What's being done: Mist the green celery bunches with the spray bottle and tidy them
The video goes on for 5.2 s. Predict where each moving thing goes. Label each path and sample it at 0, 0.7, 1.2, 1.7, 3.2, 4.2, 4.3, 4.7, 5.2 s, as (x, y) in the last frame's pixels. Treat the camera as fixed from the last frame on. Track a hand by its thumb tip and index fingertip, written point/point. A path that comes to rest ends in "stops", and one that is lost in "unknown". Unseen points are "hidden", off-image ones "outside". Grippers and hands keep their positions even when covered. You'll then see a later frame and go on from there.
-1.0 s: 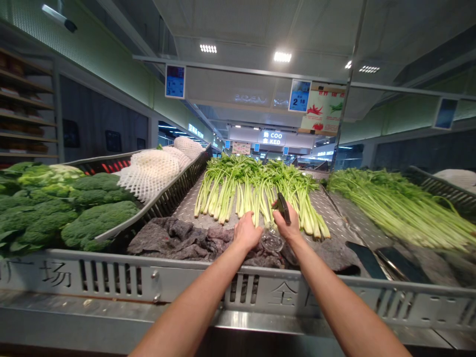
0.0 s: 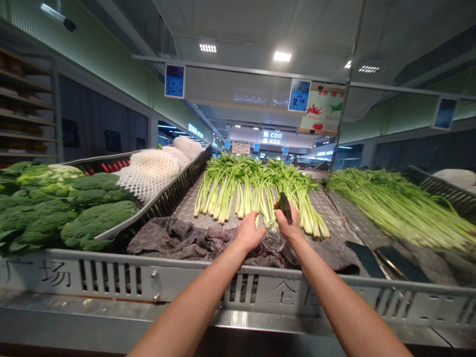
left hand: (261, 228)/(259, 214) (269, 239)/(268, 222) (269, 240)/(269, 220) (270, 242)/(269, 222) (271, 244)/(268, 224) (271, 243)/(268, 225) (271, 243)/(268, 225) (274, 248)/(269, 226) (272, 239)/(264, 216)

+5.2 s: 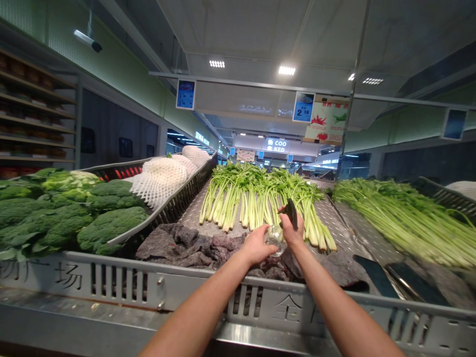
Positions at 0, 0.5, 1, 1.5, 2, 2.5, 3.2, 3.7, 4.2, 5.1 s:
clear spray bottle with black nozzle: (278, 233) (252, 230) (231, 236) (239, 232) (240, 233) (251, 233) (255, 234) (257, 230) (256, 232) (264, 231)
left hand: (277, 249)/(269, 226) (255, 244)/(247, 222) (208, 210)/(207, 207) (219, 205)/(215, 198) (226, 206)/(223, 199) (227, 207)/(230, 205) (235, 211)/(236, 208) (316, 333)/(315, 321) unknown
right hand: (282, 213)/(280, 208) (255, 207)/(253, 204) (231, 215)/(228, 211) (244, 212)/(243, 207) (243, 211)/(243, 206) (254, 211)/(252, 208) (259, 211)/(257, 208) (263, 209)/(262, 205) (260, 211)/(259, 207) (268, 211)/(267, 207)

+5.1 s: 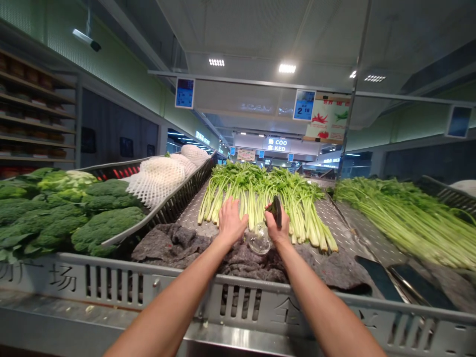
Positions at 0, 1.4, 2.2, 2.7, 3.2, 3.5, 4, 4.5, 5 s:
clear spray bottle with black nozzle: (263, 232) (271, 233) (275, 235) (278, 236) (280, 237) (283, 236) (284, 238) (291, 238) (292, 241)
left hand: (244, 217)/(238, 203) (248, 223)/(245, 213) (251, 224)/(249, 215) stops
right hand: (267, 212)/(266, 207) (275, 211)/(274, 208) (280, 212)/(279, 209) (281, 215)/(280, 211) (284, 214)/(283, 212) (289, 214)/(289, 210) (289, 214)/(288, 212) (295, 216)/(294, 212) (295, 217)/(293, 215)

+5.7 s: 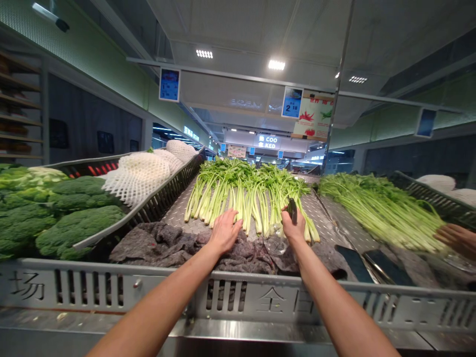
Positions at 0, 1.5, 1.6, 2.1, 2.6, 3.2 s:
clear spray bottle with black nozzle: (280, 235) (287, 236) stops
left hand: (241, 220)/(238, 213) (261, 221)/(257, 213) (260, 224)/(257, 215) (257, 224)/(255, 215) unknown
right hand: (285, 211)/(284, 210) (288, 212)/(288, 210) (290, 212)/(290, 210) (295, 212)/(296, 209) (300, 213)/(302, 209) (296, 214)/(296, 210)

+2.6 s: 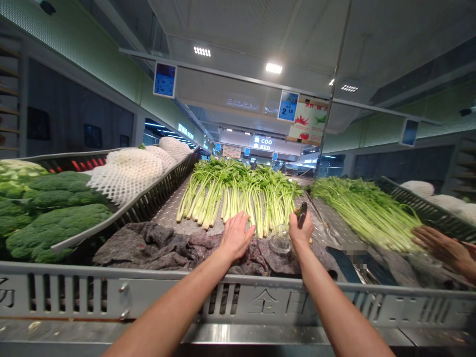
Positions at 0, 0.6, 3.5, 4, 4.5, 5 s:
right hand: (293, 214)/(295, 211) (290, 215)/(289, 212) (289, 215)/(290, 212) (287, 216)/(288, 212) (292, 215)/(293, 213) (286, 217)/(286, 214)

